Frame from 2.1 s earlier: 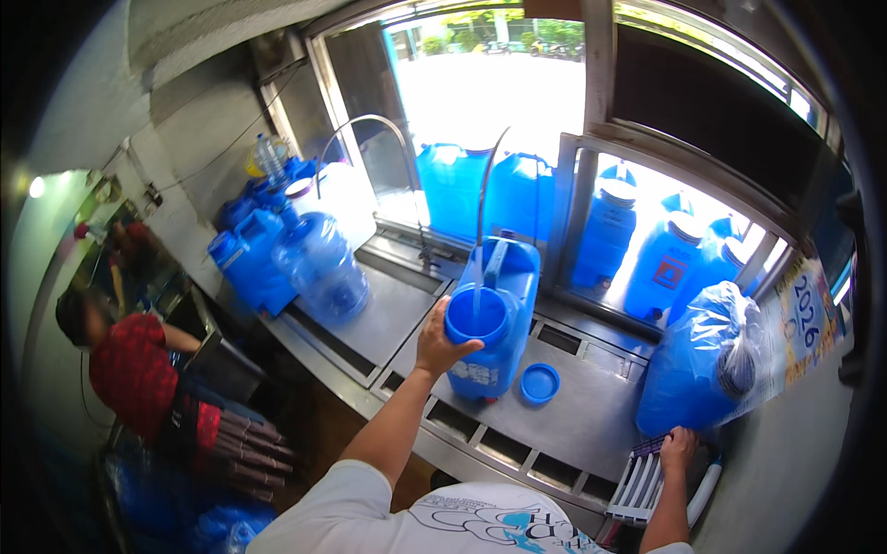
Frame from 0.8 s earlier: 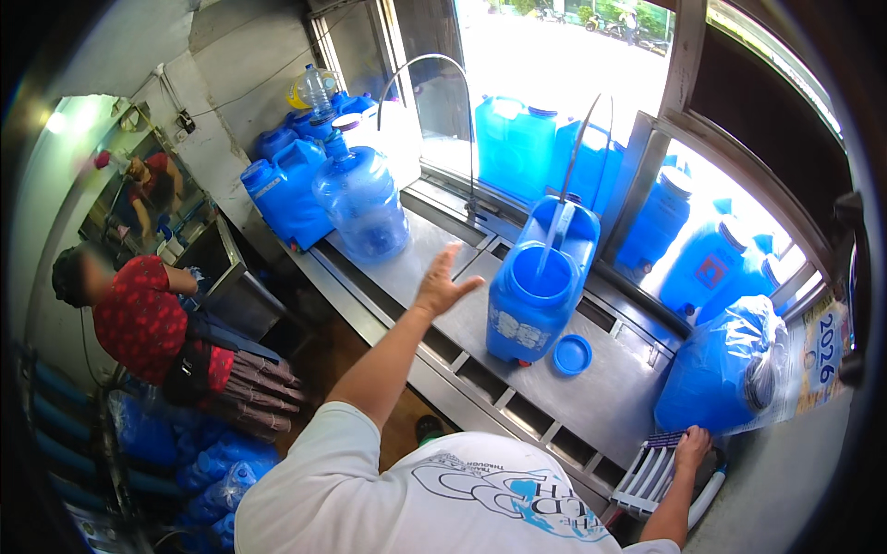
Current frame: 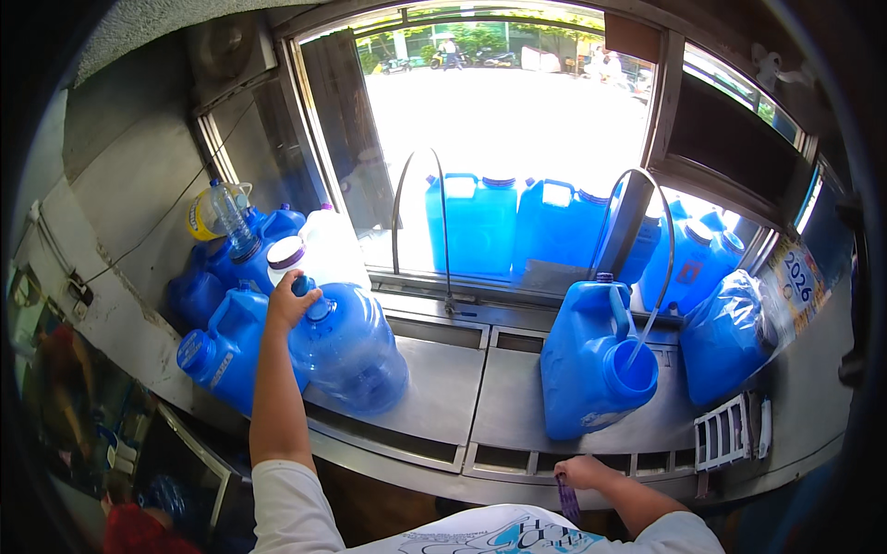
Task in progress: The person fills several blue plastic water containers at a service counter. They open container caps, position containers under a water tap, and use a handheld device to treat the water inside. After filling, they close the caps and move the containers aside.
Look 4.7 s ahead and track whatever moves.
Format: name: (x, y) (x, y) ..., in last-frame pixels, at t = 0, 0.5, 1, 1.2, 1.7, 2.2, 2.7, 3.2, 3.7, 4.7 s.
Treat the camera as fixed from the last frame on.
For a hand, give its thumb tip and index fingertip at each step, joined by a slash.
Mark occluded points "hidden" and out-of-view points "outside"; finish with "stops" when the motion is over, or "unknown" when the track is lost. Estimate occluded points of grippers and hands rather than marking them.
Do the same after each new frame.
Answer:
round translucent blue water jug: (346, 346) (346, 346) (359, 343) (379, 342) (418, 354) stops
small blue jug cap: (302, 285) (279, 282) (310, 300) (344, 307) (388, 299) (385, 302) (387, 314) (389, 319) (387, 326) (478, 444)
purple printed plastic seal strip: (568, 499) (531, 460) (507, 427) (490, 382) hidden hidden hidden hidden hidden hidden
small blue tap lever: hidden hidden hidden hidden (468, 322) (468, 318) (462, 305) (460, 306) (460, 306) (467, 300)
left hand: (320, 290)/(298, 269) (302, 280)/(283, 271) (334, 303)/(316, 294) (372, 316)/(350, 300) (417, 330)/(382, 314) (420, 324)/(383, 311) (422, 325)/(387, 313) (424, 325)/(385, 316) (421, 327)/(380, 321) (477, 434)/(476, 434)
right hand: (562, 478)/(557, 476) (529, 449)/(532, 442) (498, 409)/(503, 406) (487, 364)/(494, 366) (475, 333)/(476, 328) (474, 319)/(475, 314) (467, 311)/(469, 300) (466, 312)/(465, 300) (465, 312)/(466, 298) (534, 474)/(524, 466)

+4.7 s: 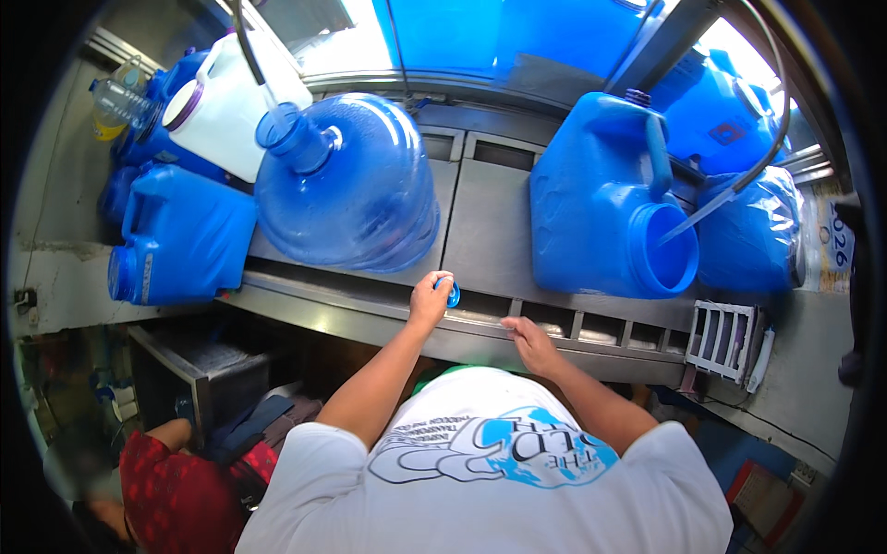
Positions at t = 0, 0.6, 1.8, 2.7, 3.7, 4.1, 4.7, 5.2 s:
small blue jug cap: (449, 291) (457, 263) stops
purple printed plastic seal strip: hidden hidden (427, 442) (624, 448) (590, 416) (679, 421) (762, 298) (761, 244)
left hand: (448, 277)/(447, 275) (479, 295)/(467, 273) (432, 457)/(432, 450) (362, 277)/(307, 223) (380, 204)/(308, 170) (536, 334)/(516, 277) (619, 288)/(590, 190) (615, 277)/(582, 186)
right hand: (515, 334)/(504, 322) (555, 359)/(544, 347) (414, 438)/(414, 424) (620, 450)/(627, 441) (581, 427)/(582, 414) (699, 391)/(688, 377) (782, 271)/(769, 263) (788, 214)/(783, 216)

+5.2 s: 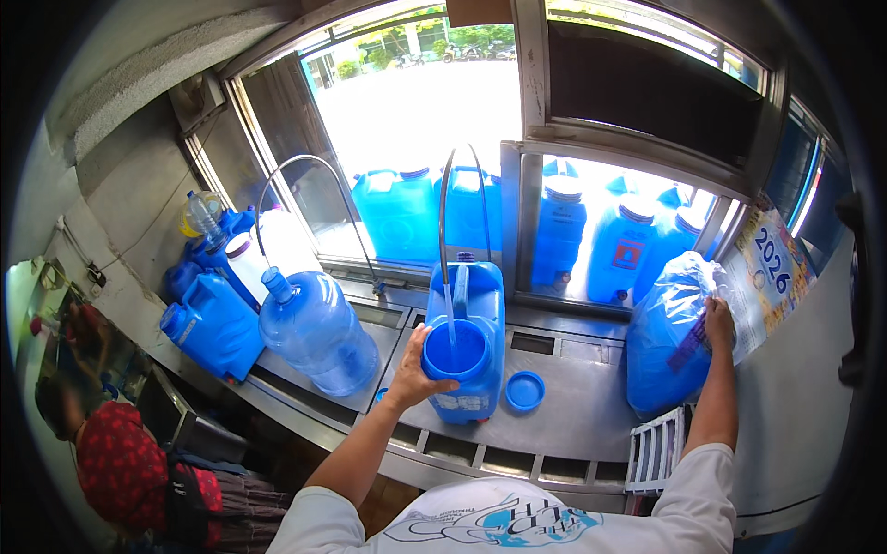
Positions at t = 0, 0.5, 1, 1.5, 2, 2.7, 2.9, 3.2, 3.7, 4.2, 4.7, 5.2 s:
purple printed plastic seal strip: (689, 345) (688, 337) (690, 336) (690, 335) (692, 334) (688, 338) (688, 335) (691, 336) (691, 337) (549, 341) hidden hidden
left hand: (456, 390)/(426, 326) (457, 394)/(426, 334) (460, 391)/(429, 333) (455, 388)/(423, 331) (453, 388)/(421, 329) (448, 386)/(418, 330) (446, 386)/(417, 331) (448, 386)/(418, 330) (450, 389)/(418, 331) (452, 394)/(417, 330) (451, 410)/(417, 339) (455, 408)/(420, 336)
right hand: (710, 295)/(709, 301) (712, 297)/(714, 305) (713, 296)/(715, 302) (712, 294)/(714, 302) (714, 295)/(717, 298) (712, 296)/(715, 299) (714, 294)/(716, 297) (715, 293)/(718, 296) (715, 294)/(717, 295) (534, 321)/(533, 324) (494, 304)/(495, 298) (519, 344)/(517, 343)

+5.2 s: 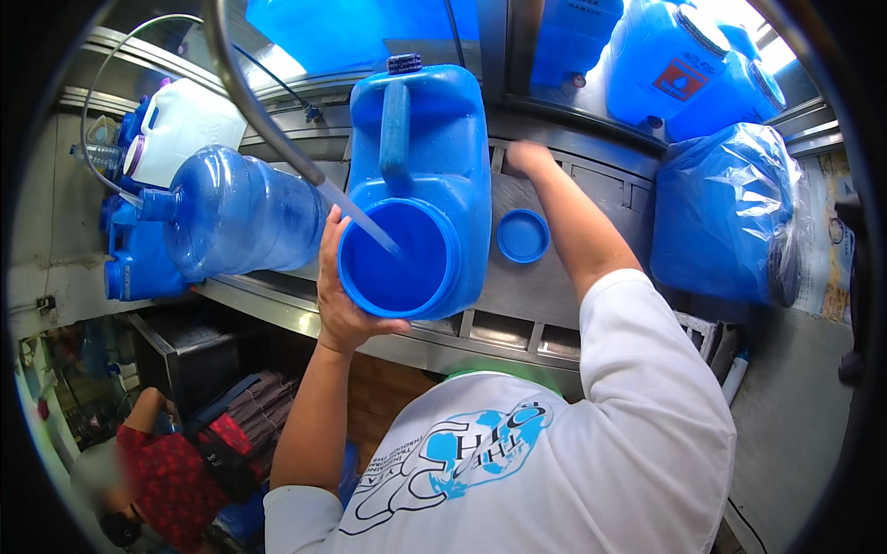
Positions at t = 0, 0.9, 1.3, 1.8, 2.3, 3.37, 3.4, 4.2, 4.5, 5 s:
wide blue screw lid: (523, 235) (459, 341) (406, 383) (338, 418) (352, 426) (398, 368) (399, 369) (395, 377) (390, 364) (360, 348)
purple printed plastic seal strip: hidden hidden (419, 353) (570, 406) hidden hidden hidden (580, 344) (585, 341) (599, 335)
left hand: (413, 336)/(344, 219) (406, 340)/(400, 296) (376, 392)/(422, 370) (343, 420)/(345, 401) (359, 423)/(351, 411) (398, 362)/(395, 351) (400, 362)/(398, 352) (399, 363)/(399, 360) (390, 355)/(393, 348) (361, 339)/(367, 333)
right hand: (514, 167)/(512, 162) (482, 323)/(482, 312) (415, 360)/(413, 342) (563, 387)/(570, 389) (537, 353)/(539, 357) (607, 338)/(607, 342) (607, 338)/(607, 342) (593, 331)/(592, 337) (597, 332)/(595, 336) (614, 315)/(604, 321)

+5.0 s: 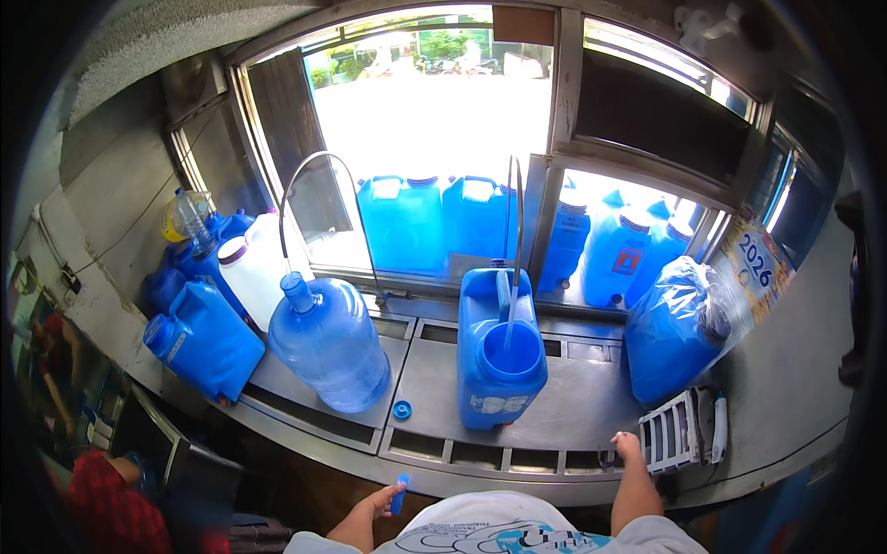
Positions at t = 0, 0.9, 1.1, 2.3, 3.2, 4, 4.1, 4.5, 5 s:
wide blue screw lid: (399, 494) (403, 473) (418, 469) (470, 489) (482, 482) (473, 478) (471, 478) (454, 475) (443, 475)
left hand: (404, 484)/(400, 487) (404, 467)/(398, 459) (412, 461)/(418, 455) (464, 482)/(465, 477) (481, 475)/(475, 469) (475, 474)/(460, 462) (471, 476)/(458, 461) (455, 473)/(447, 457) (441, 472)/(438, 456)
right hand: (617, 436)/(610, 444) (567, 510)/(563, 517) (564, 511)/(561, 518) unknown

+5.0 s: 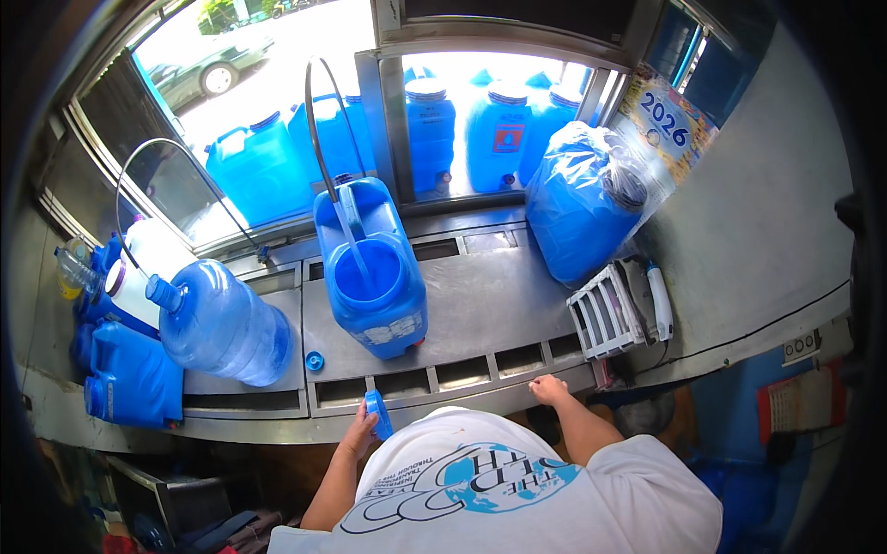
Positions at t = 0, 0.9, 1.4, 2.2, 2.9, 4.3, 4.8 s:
wide blue screw lid: (378, 415) (376, 406) (367, 399) (271, 320) (289, 328) (280, 302) (285, 301)
left hand: (373, 414)/(368, 396) (372, 410)/(365, 389) (365, 401)/(355, 381) (263, 329)/(267, 301) (259, 350)/(293, 308) (271, 306)/(275, 298) (283, 304)/(280, 300)
right hand: (529, 385)/(532, 386) (528, 387)/(531, 386) (507, 294)/(510, 299) (516, 342)/(515, 348) (503, 344)/(501, 342) (404, 238)/(400, 236) (381, 227)/(376, 217)

